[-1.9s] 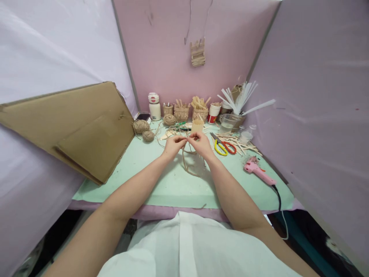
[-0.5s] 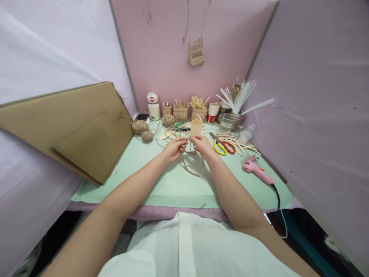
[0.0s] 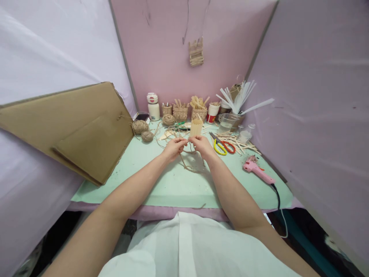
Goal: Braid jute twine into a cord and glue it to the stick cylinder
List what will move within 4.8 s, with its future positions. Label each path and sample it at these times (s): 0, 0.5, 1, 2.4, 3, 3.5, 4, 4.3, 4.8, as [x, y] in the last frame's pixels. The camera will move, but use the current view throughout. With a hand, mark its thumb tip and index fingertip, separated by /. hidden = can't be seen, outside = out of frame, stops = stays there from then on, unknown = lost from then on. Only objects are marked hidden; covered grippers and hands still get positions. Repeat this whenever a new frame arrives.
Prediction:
left hand: [190, 141]/[188, 142] [190, 141]/[188, 143] [187, 139]/[184, 143] [186, 137]/[185, 143] [188, 137]/[185, 145] [192, 141]/[189, 146] [188, 137]/[188, 140] [187, 137]/[185, 140] [184, 134]/[183, 137]
right hand: [189, 137]/[189, 141] [190, 137]/[189, 139] [187, 139]/[188, 142] [189, 140]/[185, 139] [189, 139]/[190, 141] [199, 135]/[199, 136] [195, 129]/[191, 131] [188, 136]/[187, 141] [196, 139]/[195, 143]

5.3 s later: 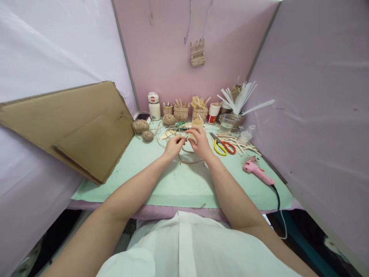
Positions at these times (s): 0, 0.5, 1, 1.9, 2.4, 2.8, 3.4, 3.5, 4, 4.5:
jute twine strands: [183, 152] [184, 152] [184, 153] [185, 152] [183, 153] [186, 145] [180, 140] stops
left hand: [186, 139]/[187, 142] [189, 137]/[189, 141] [188, 139]/[188, 143] [189, 137]/[190, 139] [191, 140]/[190, 144] [180, 138]/[179, 141] [177, 125]/[172, 129] [177, 128]/[172, 130] [176, 128]/[173, 128] [179, 133]/[182, 137]
right hand: [190, 138]/[186, 133] [190, 135]/[191, 136] [190, 137]/[190, 140] [192, 136]/[192, 136] [192, 136]/[191, 139] [216, 126]/[215, 130] [189, 148]/[190, 152] [188, 148]/[187, 152] [191, 148]/[187, 149] [187, 146]/[182, 146]

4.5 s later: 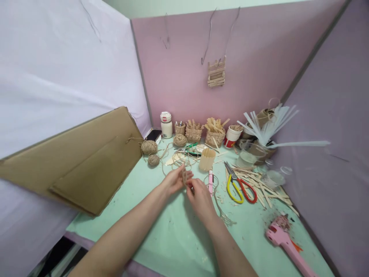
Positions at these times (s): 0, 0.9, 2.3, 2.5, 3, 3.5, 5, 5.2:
jute twine strands: [185, 178] [174, 207] [174, 208] [173, 208] [173, 210] [174, 202] [174, 181] [176, 180]
left hand: [185, 166]/[187, 171] [190, 181]/[189, 184] [190, 184]/[190, 184] [190, 184]/[189, 184] [190, 186]/[190, 185] [182, 173]/[181, 171] [156, 163]/[150, 162] [160, 161]/[157, 160]
right hand: [190, 187]/[186, 185] [189, 180]/[190, 178] [189, 181]/[188, 178] [188, 181]/[188, 177] [190, 181]/[187, 174] [178, 187]/[176, 182] [182, 195]/[187, 199] [186, 193]/[192, 198]

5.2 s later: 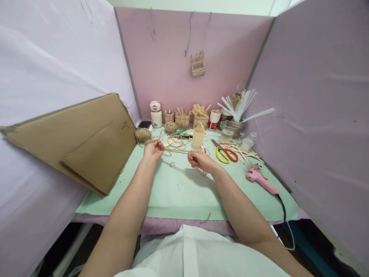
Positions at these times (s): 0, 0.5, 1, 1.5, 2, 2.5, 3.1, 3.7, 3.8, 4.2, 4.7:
jute twine strands: [178, 152] [189, 155] [188, 149] [189, 147] [190, 149] [188, 146] [190, 148] [185, 150] [186, 151] [190, 150] [189, 149]
left hand: [158, 141]/[156, 139] [187, 152]/[189, 155] [186, 149]/[187, 150] [189, 146]/[188, 148] [191, 147]/[189, 150] [188, 145]/[184, 149] [190, 147]/[188, 150] [181, 144]/[181, 145] [182, 145]/[181, 143] [193, 150]/[191, 152] [189, 149]/[189, 150]
right hand: [188, 156]/[194, 159] [190, 157]/[196, 160] [193, 144]/[187, 151] [188, 148]/[189, 145] [191, 146]/[191, 149] [189, 147]/[190, 145] [191, 147]/[190, 147] [190, 147]/[190, 147] [191, 147]/[190, 147] [191, 147]/[189, 146] [191, 148]/[192, 148]

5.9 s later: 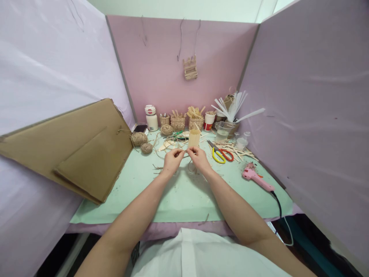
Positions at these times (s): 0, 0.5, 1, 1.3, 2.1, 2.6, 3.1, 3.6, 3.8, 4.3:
right hand: [187, 149]/[186, 152] [187, 150]/[185, 152] [187, 152]/[185, 151] [186, 151]/[185, 152] [192, 145]/[192, 147] [186, 150]/[186, 152] [193, 146]/[192, 149] [186, 151]/[186, 151] stops

